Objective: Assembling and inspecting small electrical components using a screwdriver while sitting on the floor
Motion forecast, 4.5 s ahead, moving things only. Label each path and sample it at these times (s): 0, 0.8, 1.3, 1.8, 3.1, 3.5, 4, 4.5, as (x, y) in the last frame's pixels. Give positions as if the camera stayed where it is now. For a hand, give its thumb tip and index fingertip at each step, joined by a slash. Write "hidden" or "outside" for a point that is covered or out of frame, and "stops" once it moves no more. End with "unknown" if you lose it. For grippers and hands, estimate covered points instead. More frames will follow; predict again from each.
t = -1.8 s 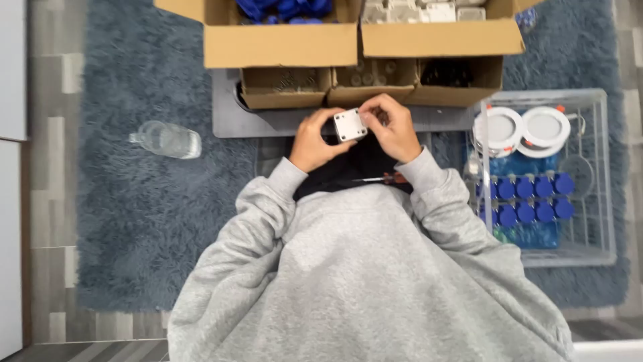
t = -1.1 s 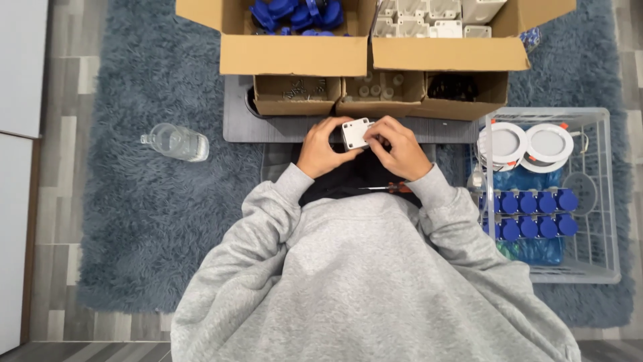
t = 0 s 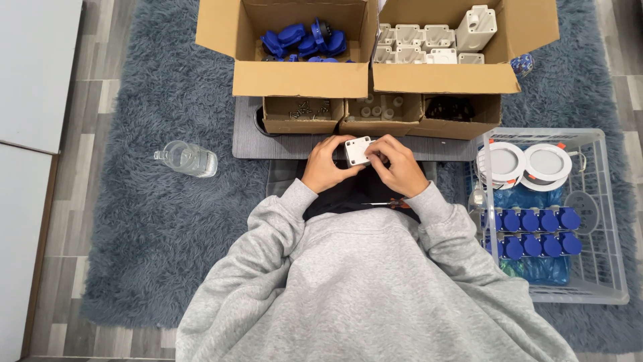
white square plastic housing: (359, 151) (359, 151) (358, 151) (359, 151) (354, 154) (352, 153) (347, 156) (341, 153)
left hand: (361, 168)/(354, 139) (361, 169)/(354, 140) (361, 168)/(354, 139) (361, 168)/(354, 139) (358, 163)/(352, 133) (347, 153)/(346, 135) (327, 144)/(342, 134) (321, 137)/(342, 132)
right hand: (372, 155)/(367, 154) (371, 156)/(366, 156) (374, 156)/(368, 155) (373, 155)/(368, 156) (385, 149)/(380, 145) (389, 149)/(385, 148) stops

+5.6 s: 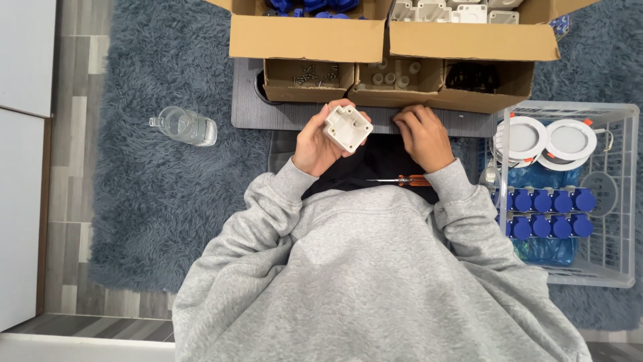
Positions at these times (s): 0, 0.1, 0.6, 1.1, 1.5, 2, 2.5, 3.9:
left hand: (323, 107)/(351, 103) (324, 105)/(352, 101) (371, 158)/(357, 116) (372, 149)/(363, 113) (367, 153)/(361, 104) (367, 151)/(355, 109) (370, 150)/(355, 113) (365, 147)/(356, 111)
right hand: (399, 120)/(397, 120) (399, 120)/(396, 119) (374, 123)/(371, 119) (363, 128)/(360, 129) (360, 132)/(355, 130) (360, 125)/(355, 122) stops

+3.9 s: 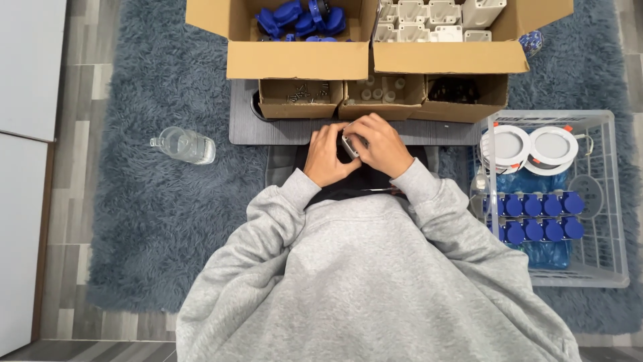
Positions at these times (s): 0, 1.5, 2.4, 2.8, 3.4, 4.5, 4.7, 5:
left hand: (359, 160)/(349, 126) (361, 159)/(349, 125) (354, 160)/(345, 122) (338, 147)/(333, 126) (352, 170)/(348, 137) (347, 158)/(345, 118) (342, 152)/(346, 122) (348, 158)/(347, 121)
right hand: (352, 136)/(348, 135) (352, 136)/(348, 134) (370, 128)/(367, 123) (378, 132)/(376, 133) (377, 135)/(366, 131) (363, 166)/(360, 129) (362, 168)/(357, 125) (366, 160)/(364, 119)

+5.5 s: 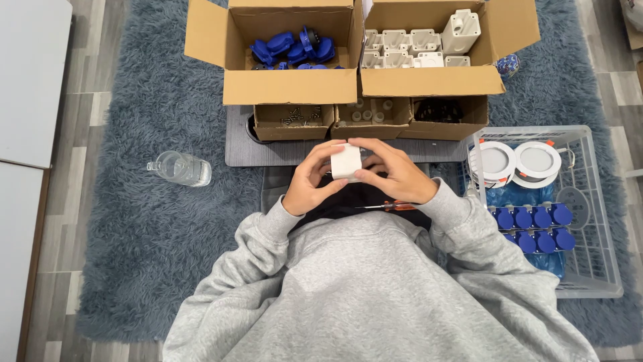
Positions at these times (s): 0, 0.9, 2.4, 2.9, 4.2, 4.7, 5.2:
white square plastic housing: (346, 162) (348, 158) (464, 49) (464, 56) stops
white socket with blue cap: (564, 238) (564, 238) hidden hidden (554, 243) (557, 239) (597, 184)
left hand: (348, 181)/(344, 146) (351, 178)/(339, 140) (348, 186)/(353, 166) (348, 186)/(350, 163) (349, 191)/(352, 180) (346, 190)/(348, 179) (352, 183)/(354, 171)
right hand: (358, 174)/(352, 141) (357, 173)/(348, 137) (454, 49)/(487, 36) (493, 71)/(503, 53) (542, 238)/(561, 233) (554, 235)/(566, 230) (615, 183)/(604, 172)

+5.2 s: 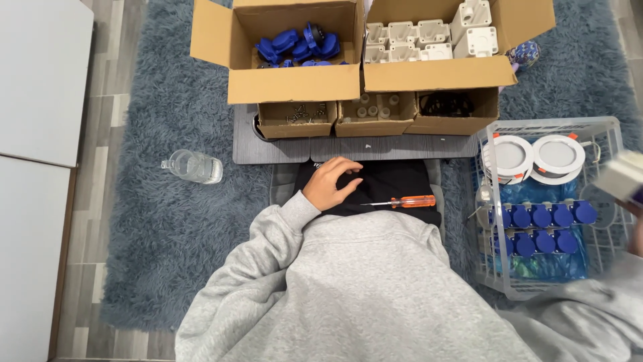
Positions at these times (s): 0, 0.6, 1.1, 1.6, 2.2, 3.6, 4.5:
white socket with blue cap: (623, 179) (353, 164) (339, 153) (338, 151) (348, 152) (352, 154) (353, 155)
left hand: (360, 179)/(362, 167) (349, 181)/(343, 149) (335, 165)/(329, 141) (335, 162)/(332, 137) (344, 152)/(348, 142) (356, 154)/(343, 147) (345, 154)/(352, 145)
right hand: outside/(632, 166) (371, 165)/(363, 143) (375, 177)/(373, 156) (380, 171)/(381, 148) (379, 163)/(378, 144) (354, 167)/(365, 141) (354, 168)/(366, 142)

